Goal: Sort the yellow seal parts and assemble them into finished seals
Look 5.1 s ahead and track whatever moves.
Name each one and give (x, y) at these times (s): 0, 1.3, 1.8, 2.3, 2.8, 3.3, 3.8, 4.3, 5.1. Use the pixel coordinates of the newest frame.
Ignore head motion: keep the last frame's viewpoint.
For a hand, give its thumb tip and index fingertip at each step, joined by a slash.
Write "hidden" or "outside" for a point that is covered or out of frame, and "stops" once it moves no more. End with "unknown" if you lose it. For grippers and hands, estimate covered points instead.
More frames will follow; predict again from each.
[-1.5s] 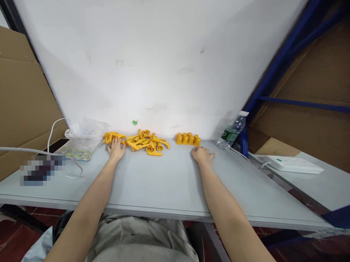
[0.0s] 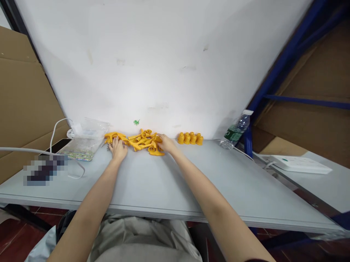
yellow plastic sleeve: (159, 139) (152, 145) (152, 146) (154, 145) (160, 144) (190, 137) (186, 140) (183, 143) (181, 142)
yellow T-handle corkscrew: hidden (142, 145) (142, 147) (142, 148) (140, 146) (127, 137) (123, 139) (118, 136) (117, 136)
left hand: (124, 146)/(125, 144) (142, 146)/(144, 142) (142, 148)/(145, 144) (143, 148)/(145, 144) (140, 147)/(141, 143) (130, 140)/(129, 139) (127, 140)/(123, 134) (120, 138)/(118, 134) (121, 144)/(122, 138)
right hand: (158, 143)/(156, 135) (154, 148)/(152, 146) (155, 148)/(152, 145) (157, 146)/(155, 144) (160, 146)/(157, 142) (188, 137)/(191, 133) unknown

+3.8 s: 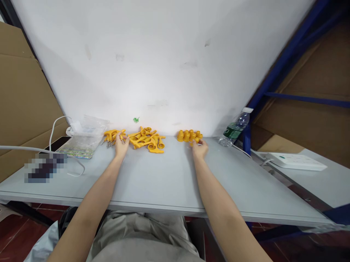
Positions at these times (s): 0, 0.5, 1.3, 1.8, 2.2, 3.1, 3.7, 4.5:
yellow plastic sleeve: hidden hidden hidden hidden hidden (170, 138) (152, 143) (153, 143)
yellow T-handle corkscrew: hidden hidden hidden hidden hidden (162, 130) (140, 143) (141, 146)
left hand: (127, 138)/(123, 131) (120, 136)/(118, 132) (121, 141)/(121, 135) (120, 146)/(121, 135) (119, 145)/(122, 137) (134, 141)/(139, 134) (140, 143)/(142, 138) (141, 145)/(143, 141)

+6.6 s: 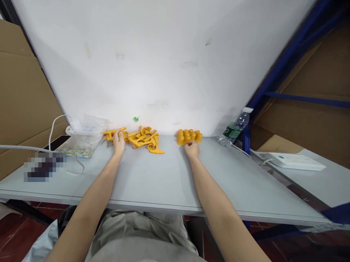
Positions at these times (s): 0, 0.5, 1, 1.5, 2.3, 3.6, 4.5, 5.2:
yellow plastic sleeve: hidden hidden hidden hidden (147, 143) (154, 136) (154, 139) (153, 141)
yellow T-handle corkscrew: hidden hidden hidden hidden (135, 143) (139, 134) (143, 140) (141, 143)
left hand: (121, 132)/(122, 129) (122, 139)/(120, 134) (124, 142)/(127, 138) (122, 143)/(123, 136) (139, 144)/(135, 140) (137, 140)/(138, 132) (141, 142)/(144, 136) (141, 144)/(143, 138)
right hand: (186, 144)/(186, 144) (184, 144)/(185, 145) (184, 141)/(186, 145) (188, 137)/(188, 139) (163, 142)/(161, 144) (157, 139)/(159, 131) (156, 142)/(152, 137) (154, 144)/(152, 140)

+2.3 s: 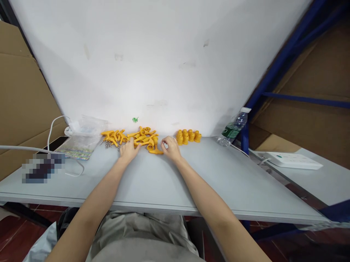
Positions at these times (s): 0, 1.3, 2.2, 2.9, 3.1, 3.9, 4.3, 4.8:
yellow plastic sleeve: (146, 143) (154, 137) (153, 140) (152, 142) (154, 142) (198, 139) (192, 141) (192, 140)
yellow T-handle corkscrew: (135, 144) (138, 135) (142, 141) (141, 143) (141, 143) (123, 136) (124, 134) (122, 131)
left hand: (139, 145)/(134, 141) (136, 141)/(137, 133) (141, 143)/(144, 136) (141, 145)/(142, 139) (141, 145)/(142, 139) (124, 139)/(126, 135) (127, 138)/(127, 133) (130, 139)/(125, 130)
right hand: (162, 142)/(161, 144) (157, 140)/(158, 132) (155, 143)/(151, 138) (153, 145)/(152, 141) (157, 143)/(154, 141) (197, 137)/(198, 139) (191, 142)/(193, 142) (188, 145)/(188, 144)

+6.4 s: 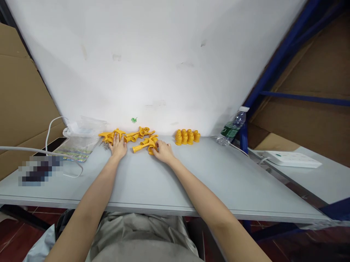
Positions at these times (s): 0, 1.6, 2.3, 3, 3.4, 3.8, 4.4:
yellow plastic sleeve: (155, 146) (150, 141) (155, 139) (198, 138) stops
yellow T-handle corkscrew: hidden (136, 134) (138, 140) (122, 133) (118, 135) (113, 129) (118, 130)
left hand: (124, 143)/(124, 135) (138, 139)/(138, 131) (137, 142)/(137, 137) (125, 137)/(123, 136) (123, 135)/(121, 134) (120, 133)/(119, 128) (124, 140)/(121, 131)
right hand: (153, 148)/(154, 146) (151, 144)/(148, 139) (158, 141)/(156, 138) (198, 141)/(201, 140) (198, 145)/(201, 141) (195, 146)/(195, 143) (195, 146)/(194, 143)

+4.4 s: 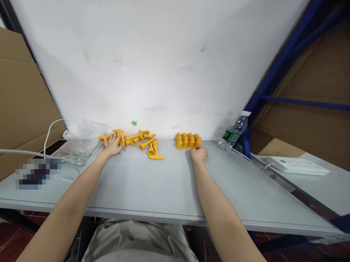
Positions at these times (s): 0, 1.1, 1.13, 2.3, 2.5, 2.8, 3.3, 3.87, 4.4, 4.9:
yellow plastic sleeve: hidden hidden hidden hidden hidden (138, 137) (131, 127) (150, 144) (152, 144) (153, 148)
left hand: (124, 143)/(121, 134) (128, 143)/(126, 137) (128, 143)/(126, 137) (136, 137)/(136, 135) (138, 140)/(136, 139) (138, 140)/(136, 138) (134, 128)/(132, 125) (149, 145)/(152, 143) (139, 143)/(143, 138) (141, 146)/(145, 140)
right hand: (195, 150)/(195, 147) (196, 149)/(195, 147) (196, 149)/(195, 147) (197, 149)/(195, 146) (196, 149)/(194, 146) (197, 148)/(195, 146) (186, 139)/(183, 136) (148, 144)/(145, 143) (151, 145)/(150, 142) (154, 149)/(152, 146)

